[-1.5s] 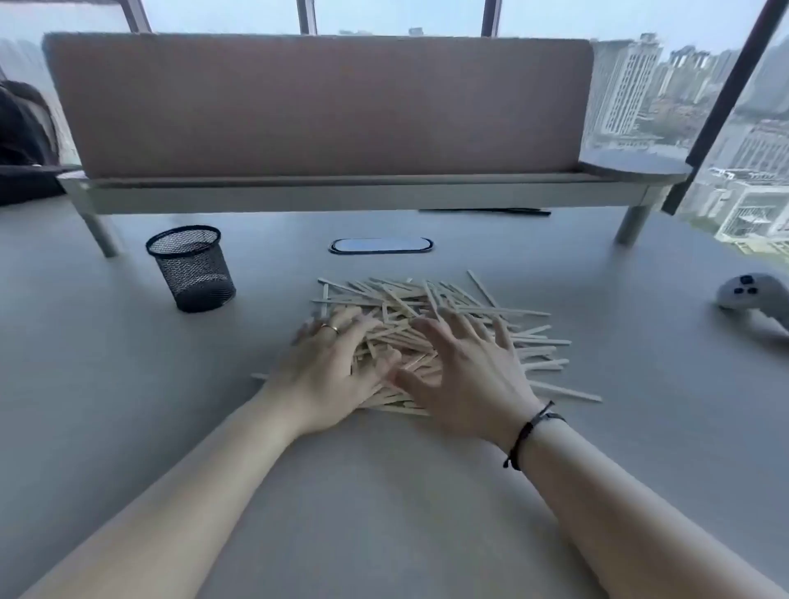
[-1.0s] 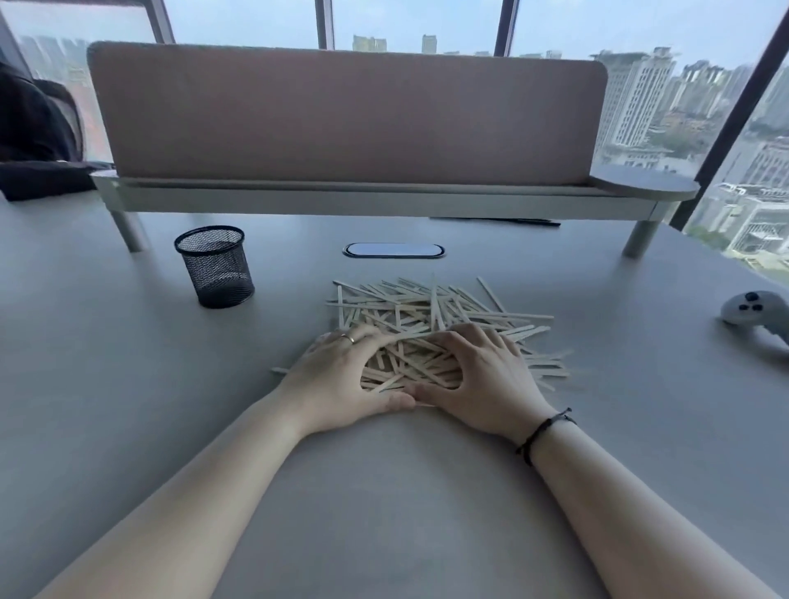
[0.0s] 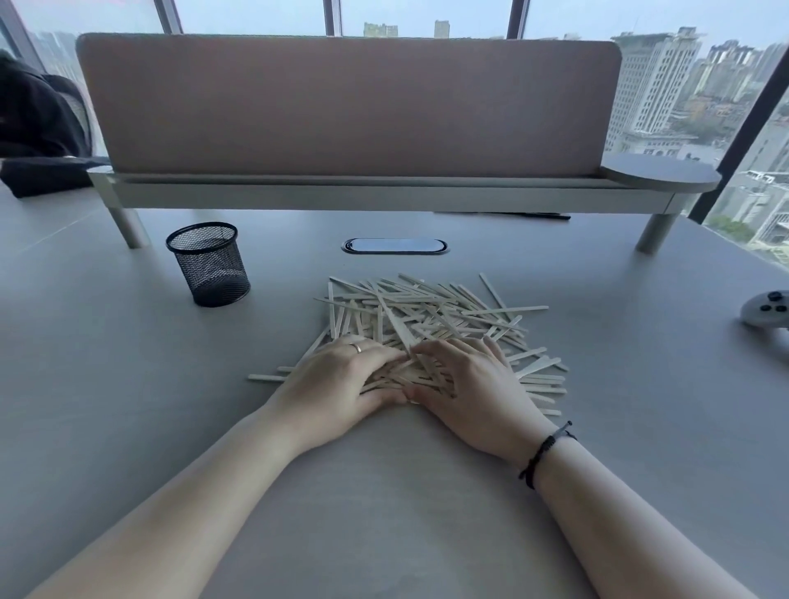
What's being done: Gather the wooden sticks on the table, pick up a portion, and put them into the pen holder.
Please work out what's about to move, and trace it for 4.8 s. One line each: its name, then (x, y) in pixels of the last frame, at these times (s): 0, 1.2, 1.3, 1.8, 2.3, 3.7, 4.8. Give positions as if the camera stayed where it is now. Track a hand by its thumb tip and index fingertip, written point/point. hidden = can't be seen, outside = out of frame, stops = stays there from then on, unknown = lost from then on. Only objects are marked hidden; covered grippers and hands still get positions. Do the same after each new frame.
bundle of wooden sticks: hidden hidden hidden (352, 368) (346, 351) (359, 337) (304, 288)
left hand: (408, 392)/(401, 354) (385, 367)/(393, 363) (381, 365)/(394, 360) (354, 381)/(368, 362) (337, 357)/(340, 347) (384, 332)/(367, 331) (350, 260)/(324, 325)
right hand: (404, 386)/(411, 349) (419, 385)/(411, 348) (417, 384)/(417, 339) (421, 382)/(423, 334) (413, 378)/(426, 319) (400, 361)/(402, 361) (439, 329)/(430, 369)

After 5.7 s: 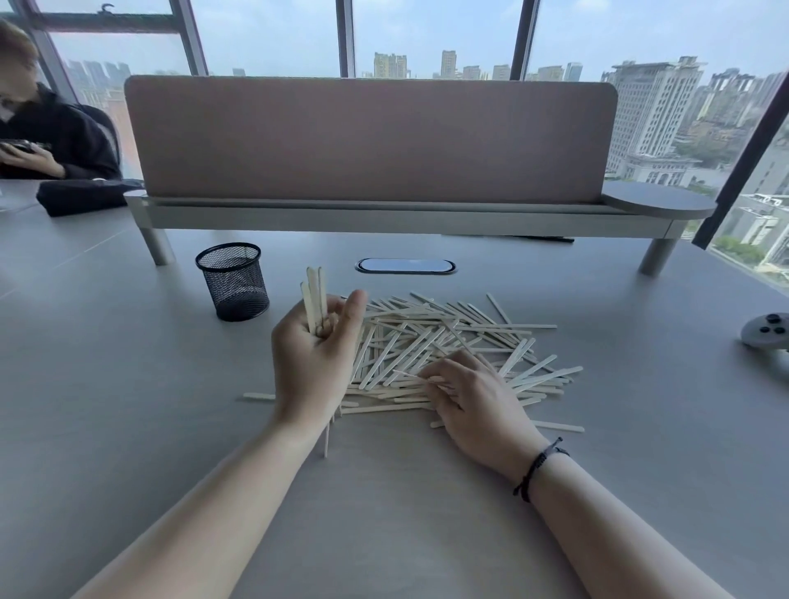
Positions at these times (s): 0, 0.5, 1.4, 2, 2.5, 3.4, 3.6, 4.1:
bundle of wooden sticks: (318, 333) (313, 354) (281, 356) (281, 357) (291, 362) (310, 368) stops
bundle of wooden sticks: hidden hidden (440, 376) (437, 361) (423, 248) (410, 310) (407, 301) (408, 327)
left hand: (357, 290)/(340, 335) (366, 309)/(325, 294) (306, 296)/(280, 350) (301, 297)/(280, 351) (316, 303)/(294, 363) (345, 316)/(309, 369) (342, 313)/(310, 368) (345, 311)/(323, 368)
right hand: (427, 386)/(420, 378) (377, 421)/(392, 341) (361, 397)/(402, 374) (363, 372)/(416, 362) (372, 230)/(426, 280) (382, 266)/(375, 299) (355, 273)/(393, 313) (357, 297)/(398, 345)

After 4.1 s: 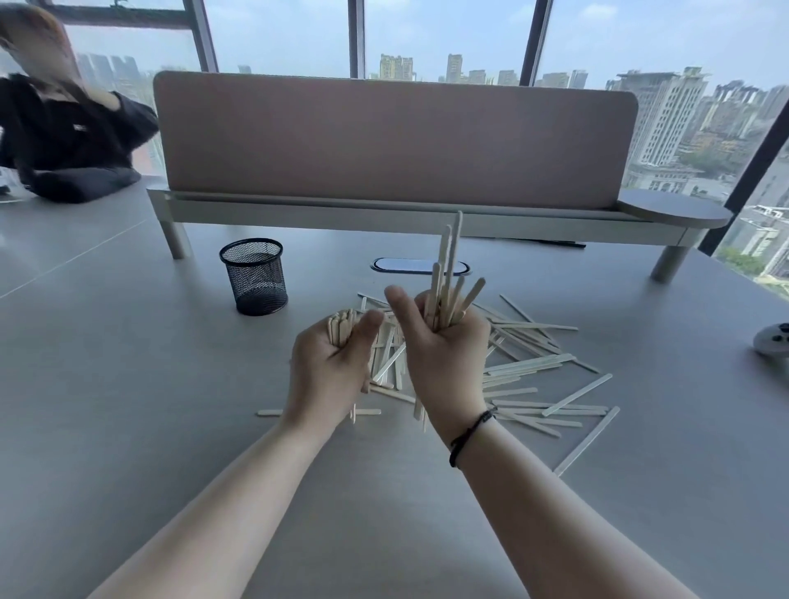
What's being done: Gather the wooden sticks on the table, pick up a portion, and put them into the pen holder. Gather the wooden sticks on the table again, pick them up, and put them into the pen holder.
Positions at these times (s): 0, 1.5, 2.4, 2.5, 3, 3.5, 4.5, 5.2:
black mesh pen holder: (255, 277) (255, 277) (255, 277) (255, 277) (255, 277) (256, 283) (275, 329) (275, 329)
bundle of wooden sticks: (344, 361) (343, 367) (292, 319) (257, 274) (212, 211) (232, 261) hidden hidden
bundle of wooden sticks: (440, 324) (423, 365) (377, 331) (351, 291) (271, 207) (265, 249) hidden hidden
left hand: (379, 307)/(353, 362) (376, 318)/(361, 364) (319, 266)/(298, 315) (277, 223)/(253, 269) (209, 156)/(216, 197) (239, 227)/(254, 243) (419, 418)/(394, 349) (452, 421)/(422, 335)
right hand: (391, 293)/(430, 341) (389, 317)/(415, 359) (341, 291)/(376, 319) (318, 252)/(353, 274) (256, 159)/(263, 189) (250, 204)/(253, 217) (429, 353)/(437, 332) (486, 348)/(513, 330)

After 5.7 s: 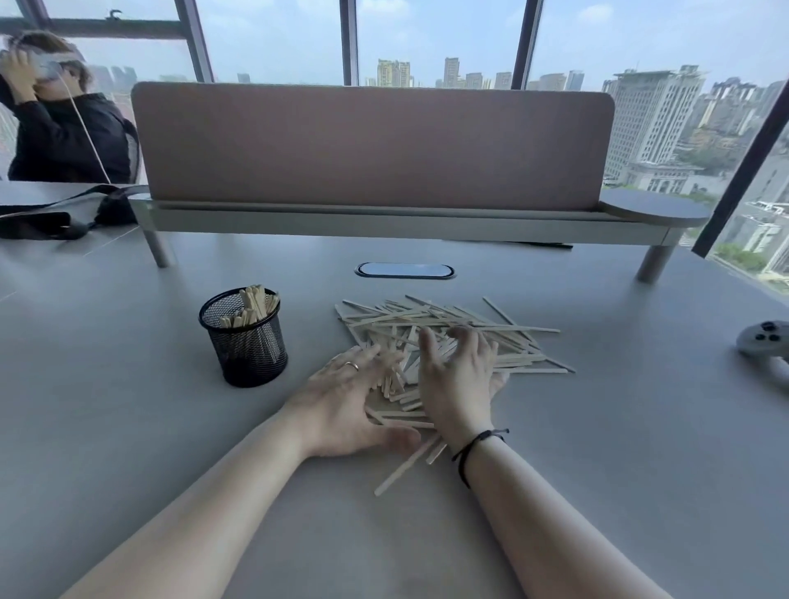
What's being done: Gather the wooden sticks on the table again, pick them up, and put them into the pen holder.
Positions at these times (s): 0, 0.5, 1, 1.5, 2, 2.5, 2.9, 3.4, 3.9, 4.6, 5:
pile of wooden sticks: (425, 364) (423, 355) (418, 351) (407, 358) (400, 372) (403, 372) stops
left hand: (420, 440)/(404, 348) (412, 421)/(398, 361) (400, 387)/(384, 349) (410, 394)/(385, 350) (394, 366)/(364, 343) (404, 430)/(383, 339) (404, 413)/(374, 352) (419, 422)/(376, 352) (409, 402)/(381, 360) (406, 386)/(381, 354) (394, 378)/(396, 343)
right hand: (426, 328)/(446, 331) (452, 305)/(466, 305) (469, 317)/(484, 326) (421, 358)/(436, 345) (415, 390)/(429, 345) (418, 408)/(435, 336) (414, 394)/(439, 339) (411, 397)/(445, 335) (408, 394)/(444, 345) (404, 386)/(441, 361) (412, 384)/(456, 372)

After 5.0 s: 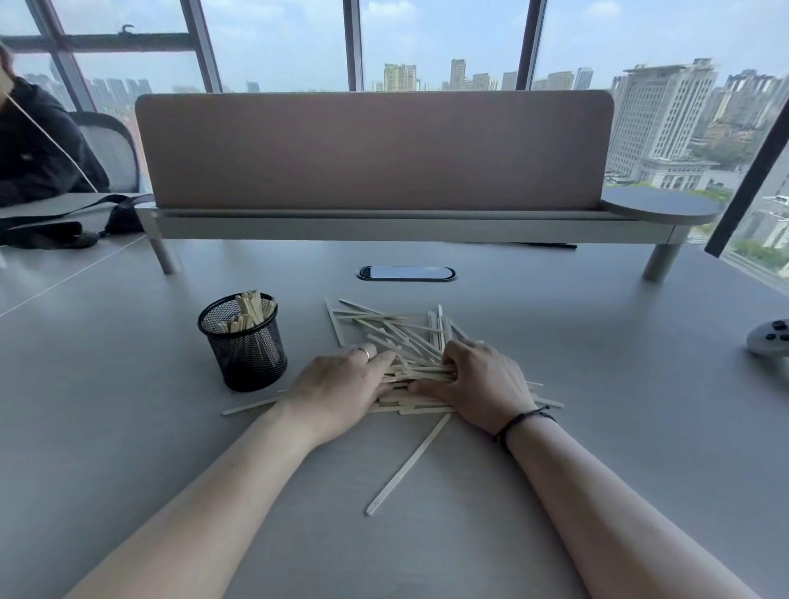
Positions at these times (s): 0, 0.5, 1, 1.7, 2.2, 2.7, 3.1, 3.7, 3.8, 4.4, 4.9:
bundle of wooden sticks: hidden (342, 381) (327, 372) (323, 339) (324, 348) (327, 364) (329, 362) (323, 366) (325, 368) (264, 323) (176, 283)
bundle of wooden sticks: hidden (451, 372) (455, 365) (460, 366) (442, 352) (411, 342) (391, 320) (403, 369) (404, 370) (338, 331) (226, 247)
left hand: (391, 381)/(393, 346) (375, 375)/(383, 333) (362, 366)/(336, 374) (350, 327)/(315, 371) (359, 328)/(325, 373) (368, 332)/(329, 377) (360, 332)/(349, 367) (337, 309)/(338, 371) (346, 313)/(337, 373) (270, 243)/(236, 303) (116, 174)/(155, 250)
right hand: (409, 387)/(453, 374) (410, 379)/(459, 379) (419, 369)/(470, 375) (428, 366)/(472, 375) (417, 346)/(455, 369) (387, 333)/(415, 363) (362, 312)/(390, 346) (366, 313)/(398, 362) (369, 314)/(401, 363) (326, 249)/(354, 304) (234, 172)/(243, 211)

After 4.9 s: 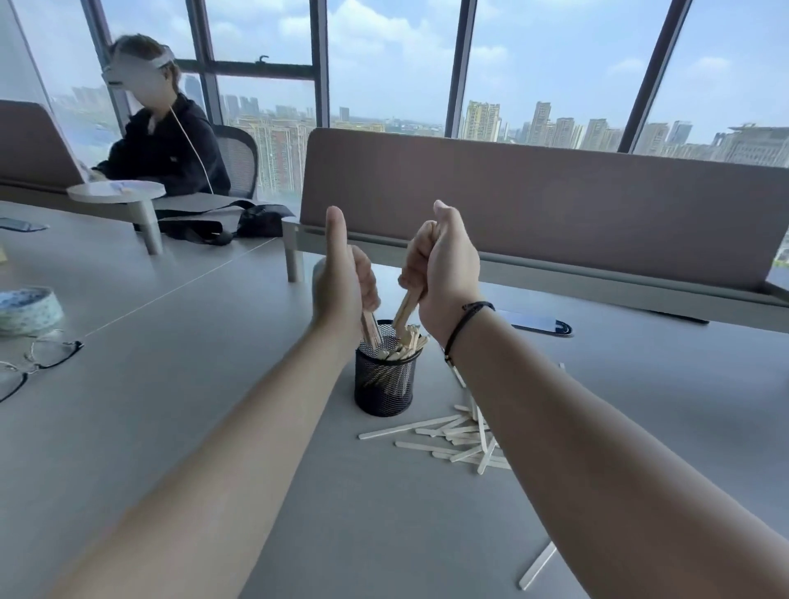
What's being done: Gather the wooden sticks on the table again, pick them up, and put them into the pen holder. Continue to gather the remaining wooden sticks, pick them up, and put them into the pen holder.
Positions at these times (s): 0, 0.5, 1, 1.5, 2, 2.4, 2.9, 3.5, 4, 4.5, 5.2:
bundle of wooden sticks: (365, 309) (381, 358) hidden hidden hidden hidden hidden hidden hidden hidden hidden
bundle of wooden sticks: (417, 284) (400, 352) hidden hidden hidden hidden hidden hidden hidden hidden hidden
pile of wooden sticks: (487, 430) (487, 430) (506, 419) (514, 424) (500, 426) (500, 452) (501, 446) stops
left hand: (342, 207)/(352, 276) (372, 272)/(372, 262) (533, 470)/(488, 394) (560, 516)/(530, 396) (543, 488)/(492, 378) (542, 505)/(511, 389) (542, 486)/(503, 416) (535, 475)/(502, 407) (543, 487)/(523, 433) (537, 477)/(514, 431) (542, 487)/(516, 415)
right hand: (431, 215)/(440, 253) (403, 300)/(400, 327) (538, 472)/(528, 410) (544, 467)/(551, 408) (548, 409)/(552, 399) (527, 431)/(515, 417) (517, 369)/(508, 383) (455, 357)/(452, 369) (461, 366)/(464, 355) (487, 372)/(492, 395) (527, 508)/(522, 413)

